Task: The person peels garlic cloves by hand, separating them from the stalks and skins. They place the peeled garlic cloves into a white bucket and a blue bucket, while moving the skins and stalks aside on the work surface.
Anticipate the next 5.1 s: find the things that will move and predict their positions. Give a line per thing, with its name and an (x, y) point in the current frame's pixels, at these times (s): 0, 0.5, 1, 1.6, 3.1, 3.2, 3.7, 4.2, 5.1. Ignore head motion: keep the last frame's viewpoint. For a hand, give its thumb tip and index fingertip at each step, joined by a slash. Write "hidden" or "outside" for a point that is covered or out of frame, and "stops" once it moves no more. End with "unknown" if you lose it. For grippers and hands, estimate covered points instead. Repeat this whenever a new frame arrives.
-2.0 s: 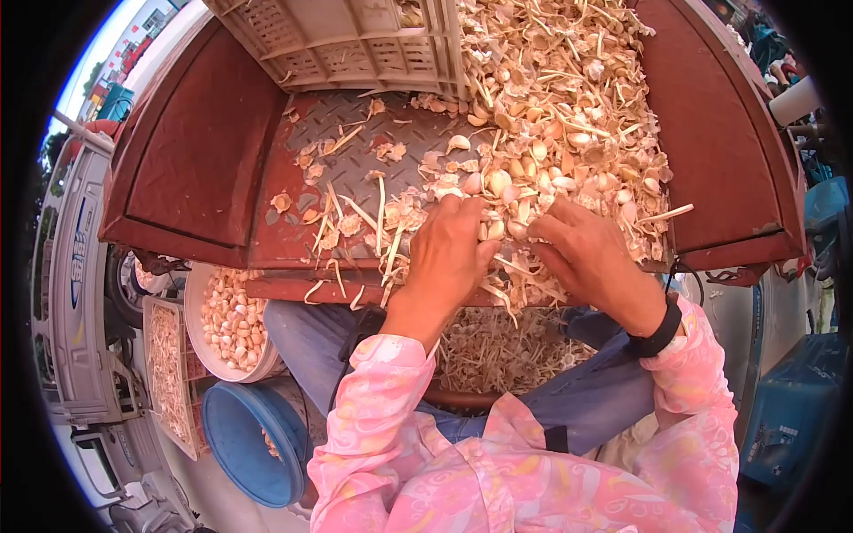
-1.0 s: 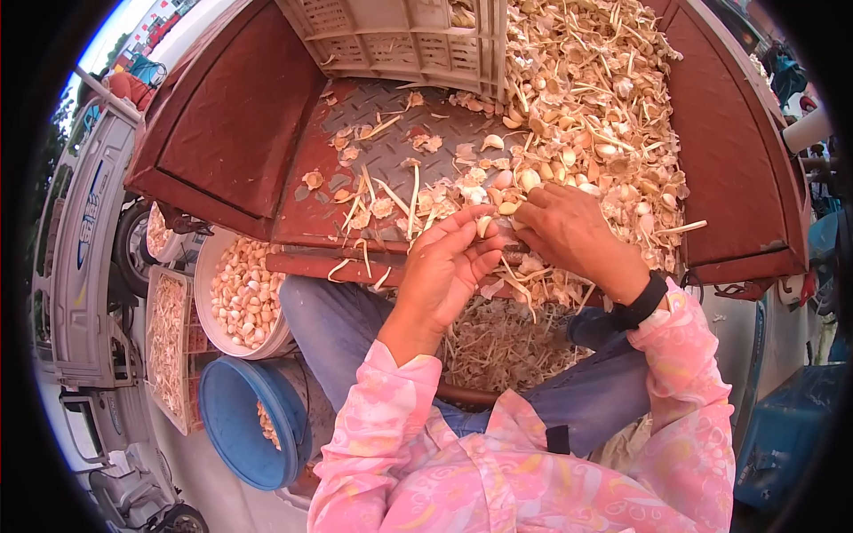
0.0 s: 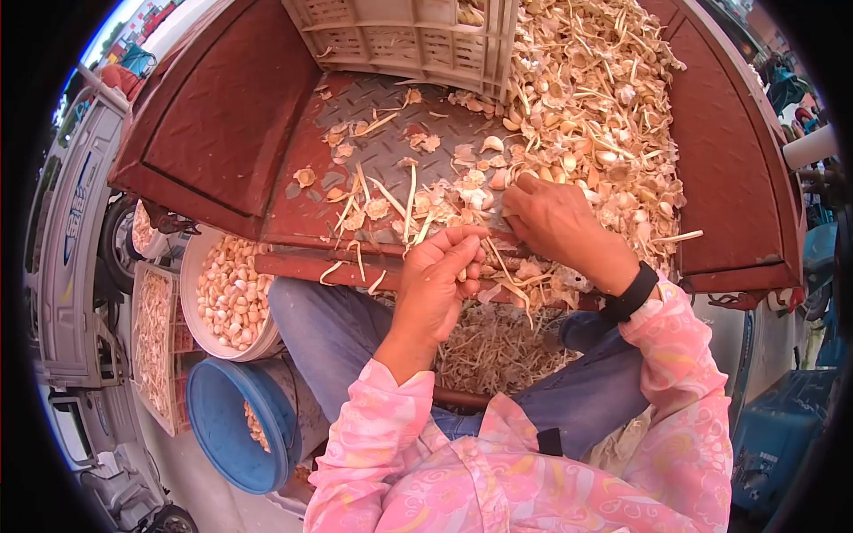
large pale yellow garlic clove: (532, 180) (532, 180) (532, 180) (532, 180) (532, 180) (532, 180) (532, 180) (532, 180) (512, 180)
handful of peeled garlic cloves: hidden (463, 254) (482, 290) (482, 287) hidden hidden hidden hidden hidden
left hand: (470, 239)/(482, 232) (495, 238)/(493, 218) (512, 282)/(506, 270) (492, 243)/(496, 257) (510, 226)/(515, 220) (513, 225)/(518, 219) (513, 211)/(517, 215) (498, 239)/(493, 236) (464, 229)/(454, 202)
right hand: (516, 214)/(520, 206) (508, 236)/(506, 227) (525, 285)/(526, 270) (571, 200)/(572, 191) (545, 217)/(535, 205) (546, 214)/(537, 201) (535, 219)/(526, 204) (518, 245)/(504, 227) (523, 192)/(518, 170)

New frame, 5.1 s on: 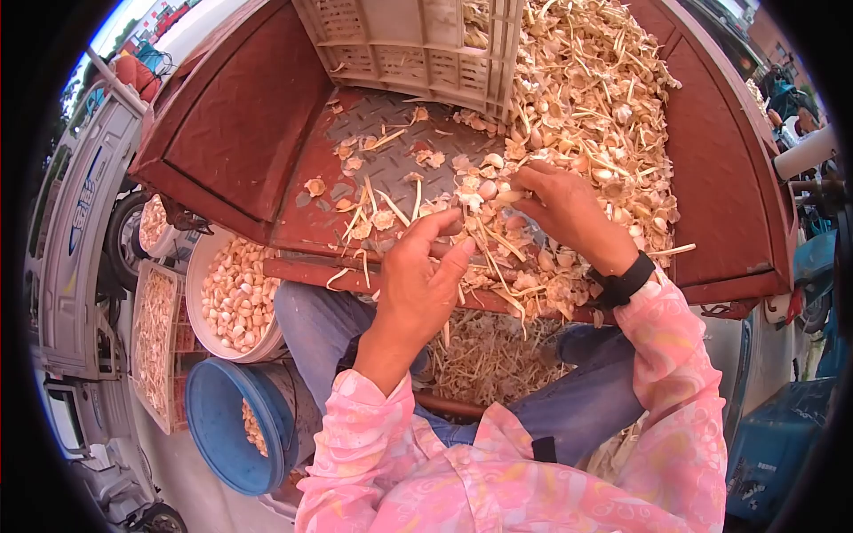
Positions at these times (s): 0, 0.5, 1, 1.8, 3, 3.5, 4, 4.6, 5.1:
large pale yellow garlic clove: (510, 196) (510, 232) (498, 244) (493, 249) hidden hidden hidden hidden hidden
plump cream garlic clove: hidden hidden hidden hidden (506, 227) (503, 236) (509, 256) hidden hidden
left hand: (465, 240)/(456, 215) (494, 234)/(503, 233) (481, 236)/(495, 241) (479, 247)/(496, 236) (490, 220)/(498, 221) (490, 240)/(498, 223) (513, 262)/(508, 244) (476, 232)/(484, 234) (469, 218)/(489, 227)
right hand: (521, 207)/(517, 186) (511, 245)/(504, 225) (517, 238)/(524, 234) (507, 260)/(514, 241) (524, 242)/(512, 216) (529, 242)/(520, 229) (524, 249)/(525, 242) (520, 209)/(521, 183) (524, 224)/(523, 215)

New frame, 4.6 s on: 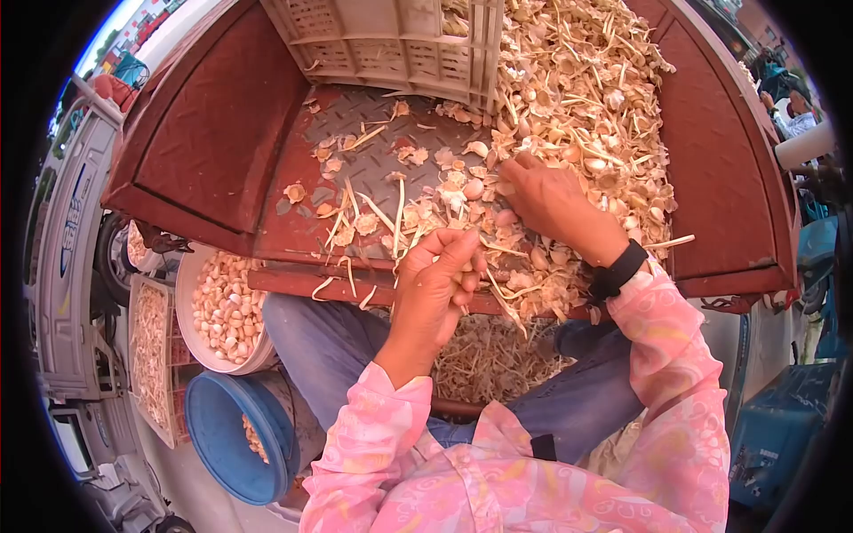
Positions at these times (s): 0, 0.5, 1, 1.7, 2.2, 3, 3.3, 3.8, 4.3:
handful of peeled garlic cloves: (465, 266) (463, 259) (478, 280) (219, 413) hidden hidden hidden hidden hidden
slender pale garlic clove: hidden hidden hidden hidden hidden (483, 241) (481, 242) (480, 239) (462, 246)
left hand: (463, 235)/(472, 237) (455, 219)/(476, 228) (482, 244)/(488, 238) (199, 398)/(210, 392) (481, 217)/(478, 201) (478, 237)/(476, 205) (467, 238)/(478, 220) (462, 216)/(499, 216) (426, 221)/(462, 221)
right hand: (510, 205)/(509, 178) (514, 224)/(513, 214) (511, 219)/(504, 207) (497, 211)/(494, 206) (538, 195)/(531, 182) (537, 221)/(537, 214) (521, 218)/(536, 212) (533, 205)/(532, 196) (528, 207)/(524, 199)

